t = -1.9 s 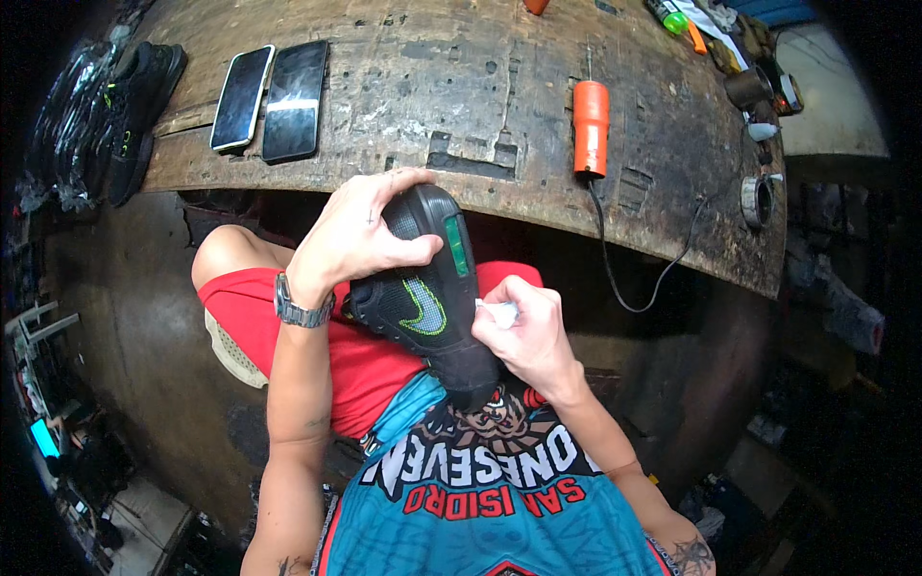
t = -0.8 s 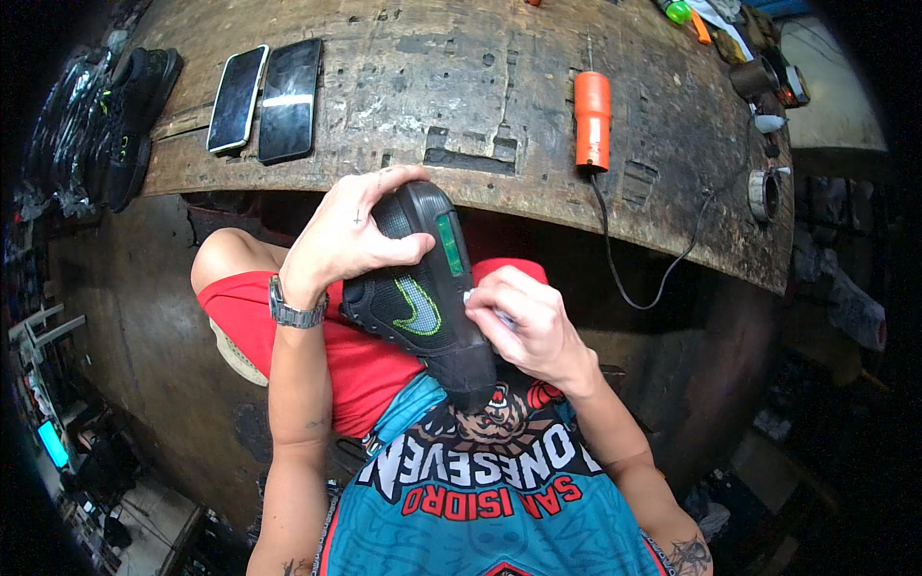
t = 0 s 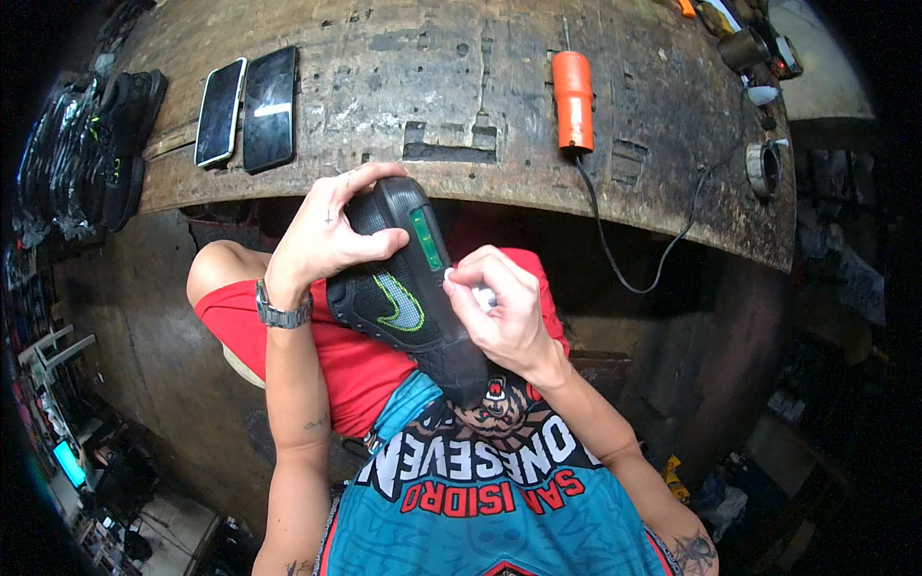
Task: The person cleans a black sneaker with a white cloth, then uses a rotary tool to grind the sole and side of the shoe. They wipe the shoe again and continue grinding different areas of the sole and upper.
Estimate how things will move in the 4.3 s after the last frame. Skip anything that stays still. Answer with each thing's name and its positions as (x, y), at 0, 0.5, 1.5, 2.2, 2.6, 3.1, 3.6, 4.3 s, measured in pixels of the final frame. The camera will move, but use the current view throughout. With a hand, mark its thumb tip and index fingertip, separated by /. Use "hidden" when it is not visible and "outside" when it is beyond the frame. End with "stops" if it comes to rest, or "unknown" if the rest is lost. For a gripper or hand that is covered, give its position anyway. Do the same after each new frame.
white cloth: (483, 295) (480, 281) (483, 277) (451, 240) (462, 255) (464, 225) (454, 238) (466, 247)
left hand: (397, 241)/(403, 182) (400, 239)/(401, 181) (393, 246)/(401, 181) (401, 246)/(399, 179) (406, 253)/(402, 185) (406, 256)/(399, 179) (410, 256)/(397, 178) (406, 256)/(389, 157)
right hand: (450, 288)/(458, 283) (450, 268)/(455, 260) (463, 274)/(463, 254) (406, 177)/(423, 187) (422, 199)/(437, 208) (435, 177)/(437, 183) (411, 186)/(431, 192) (431, 211)/(447, 215)

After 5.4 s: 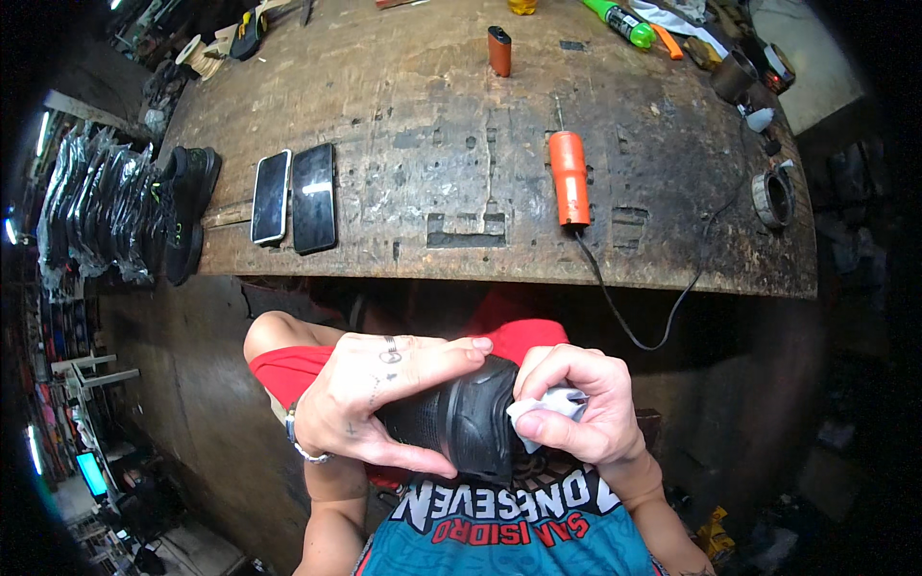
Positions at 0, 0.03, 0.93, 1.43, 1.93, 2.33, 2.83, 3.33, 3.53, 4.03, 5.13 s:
black sneaker with green logo: (458, 415) (459, 414) (471, 344) stops
white cloth: (545, 412) (546, 412) (538, 303) (511, 282) (522, 322) (516, 321) (537, 288) (509, 310) (510, 332) (510, 301) (561, 419)
left hand: (449, 468)/(479, 348) (448, 467)/(480, 349) (468, 332)/(456, 242) (461, 311)/(456, 241) stops
right hand: (516, 422)/(519, 410) (516, 421)/(520, 408) (516, 265)/(517, 265) (471, 255)/(475, 256) (498, 286)/(504, 283) (500, 310)/(517, 308) (523, 243)/(531, 243) (501, 304)/(498, 294) (504, 323)/(501, 313) (501, 290)/(507, 287) (593, 427)/(567, 410)

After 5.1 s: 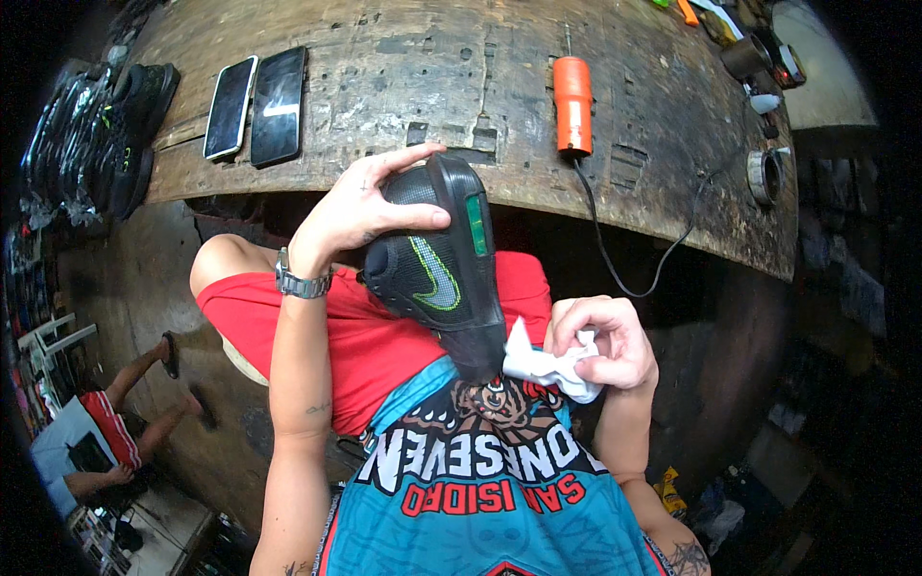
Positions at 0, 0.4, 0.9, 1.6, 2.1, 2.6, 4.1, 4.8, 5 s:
black sneaker with green logo: (444, 266) (443, 266) (440, 264) (488, 247) (472, 254) (468, 252) (456, 110) (441, 135) (441, 142)
white cloth: (552, 363) (534, 342) (502, 336) (547, 352) (535, 361) (530, 366) (498, 314) (498, 295) (501, 298)
left hand: (444, 225)/(444, 156) (443, 226)/(444, 155) (443, 221)/(439, 155) (430, 201)/(406, 133) (420, 199)/(397, 138) (407, 206)/(388, 140) (471, 210)/(424, 196) (443, 242)/(369, 161) (433, 251)/(366, 185)
right hand: (586, 373)/(559, 352) (534, 324)/(523, 317) (462, 373)/(492, 303) (544, 285)/(500, 299) (530, 293)/(481, 319) (535, 284)/(491, 294) (478, 284)/(480, 282) (482, 301)/(475, 287) (488, 295)/(483, 284)

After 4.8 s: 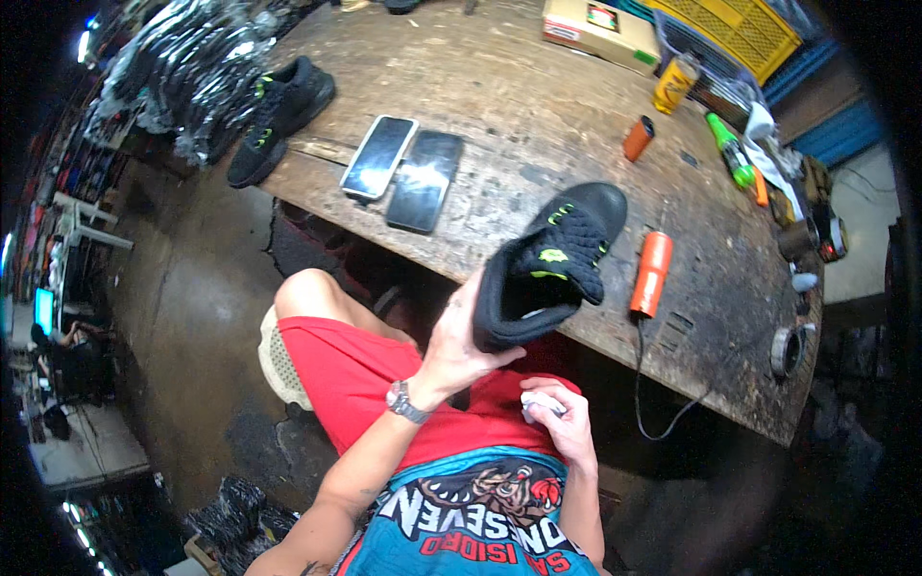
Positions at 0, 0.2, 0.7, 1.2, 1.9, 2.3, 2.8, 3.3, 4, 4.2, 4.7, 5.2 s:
black sneaker with green logo: (547, 266) (544, 272) (545, 271) (584, 206) (550, 279) (543, 362) (529, 384) (541, 376) (542, 371) (537, 380) (563, 382) (599, 391)
white cloth: (542, 408) (543, 411) (540, 406) (539, 410) (597, 409) (634, 403) (549, 285) (551, 286) (571, 287) (539, 288) (580, 351) (621, 437)
left hand: (518, 352)/(489, 267) (507, 356)/(477, 284) (514, 363)/(450, 294) (579, 279)/(507, 194) (519, 347)/(440, 205) (516, 318)/(505, 269) (530, 315)/(516, 275) (530, 315)/(517, 280) (533, 323)/(523, 285) (540, 332)/(524, 286) (577, 400)/(549, 312) (596, 425)/(563, 334)
right hand: (527, 408)/(525, 395) (534, 406)/(532, 396) (533, 402)/(530, 393) (529, 407)/(527, 398) (600, 391)/(601, 379) (631, 373)/(634, 356) (556, 301)/(560, 296) (545, 286)/(553, 286) (567, 285)/(567, 280) (545, 302)/(542, 288) (579, 352)/(584, 343) (619, 385)/(625, 390)

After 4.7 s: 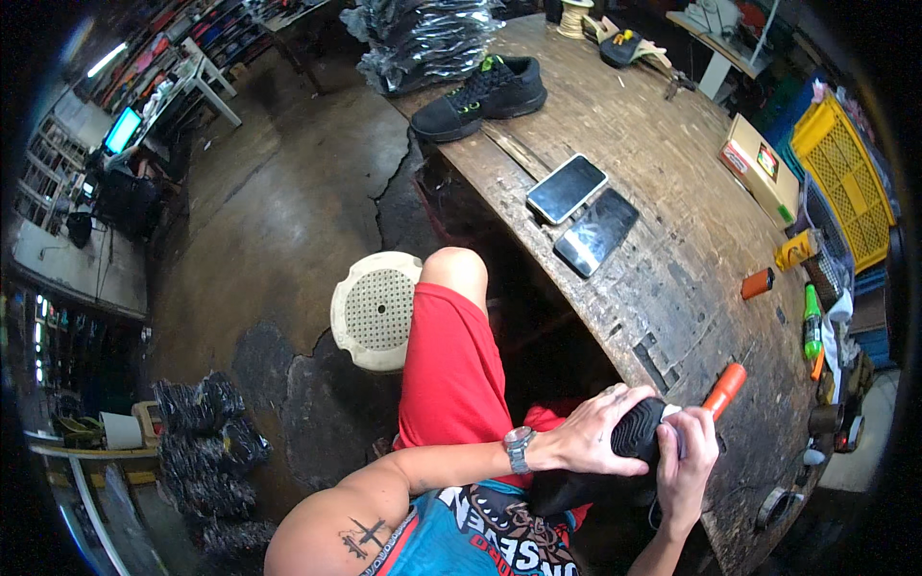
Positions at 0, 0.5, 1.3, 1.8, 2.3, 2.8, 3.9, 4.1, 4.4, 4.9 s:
black sneaker with green logo: (622, 449) (647, 468) (634, 449) (623, 469) (617, 484) (610, 481) (612, 482) (611, 480) (612, 482) (619, 481)
white cloth: (673, 428) (678, 503) (637, 514) (651, 465) (654, 466) (672, 503) (708, 372) stops
orange corded rotary tool: (723, 392) (723, 392) (723, 392) (723, 392) (723, 392) (723, 392) (719, 382) (739, 407) (735, 496) (692, 538)
left hand: (639, 467)/(652, 389) (640, 493)/(661, 411) (634, 477)/(656, 396) (625, 502)/(636, 463) (641, 456)/(656, 442) (633, 448)/(646, 445) (622, 466)/(635, 462) (620, 463)/(633, 459) (626, 461)/(641, 460) (642, 460)/(644, 466)
right hand: (663, 429)/(671, 424) (690, 463)/(689, 469) (657, 475)/(657, 474) (652, 454)/(647, 445) (656, 456)/(651, 445) (653, 498)/(661, 483) (699, 389)/(736, 384) (739, 420)/(745, 398) (728, 525)/(729, 472) (671, 557)/(718, 510)

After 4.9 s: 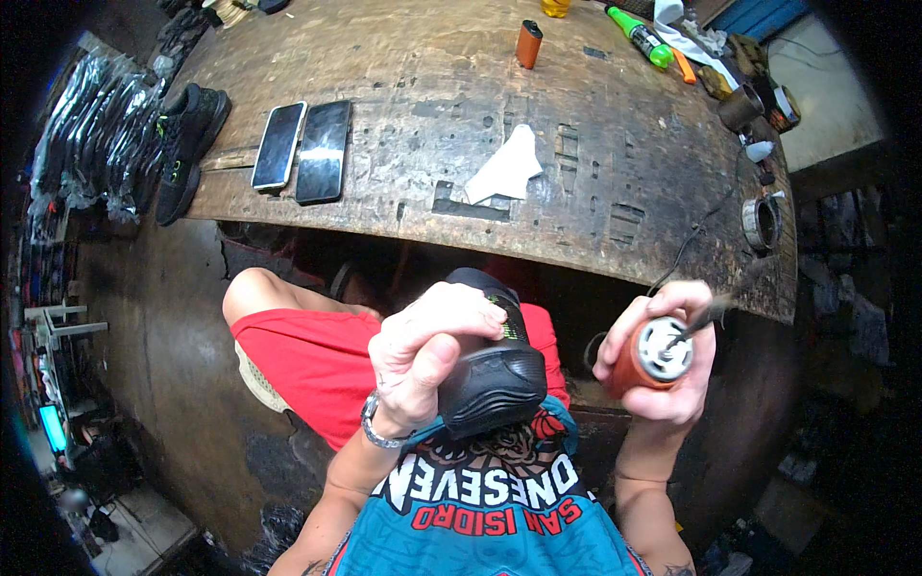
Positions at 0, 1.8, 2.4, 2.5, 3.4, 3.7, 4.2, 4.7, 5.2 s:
black sneaker with green logo: (490, 360) (478, 366) (480, 370) (482, 372) (477, 369) (472, 362) (470, 361) (474, 343) (496, 351)
orange corded rotary tool: (651, 356) (671, 378) (686, 392) (689, 393) (691, 393) (672, 424) (610, 242) (580, 170) (585, 174)
left hand: (427, 349)/(491, 330) (379, 367)/(503, 338) (383, 388)/(503, 342) (388, 391)/(503, 341) (383, 380)/(499, 330) (364, 357)/(487, 316) (433, 329)/(465, 269) (475, 385)/(475, 253) (492, 419)/(514, 287)
right hand: (629, 406)/(653, 304) (628, 395)/(639, 358) (639, 415)/(655, 378) (641, 417)/(658, 382) (644, 412)/(661, 379) (618, 449)/(635, 409) (601, 233)/(608, 201) (574, 194)/(588, 133) (511, 154)/(525, 147)

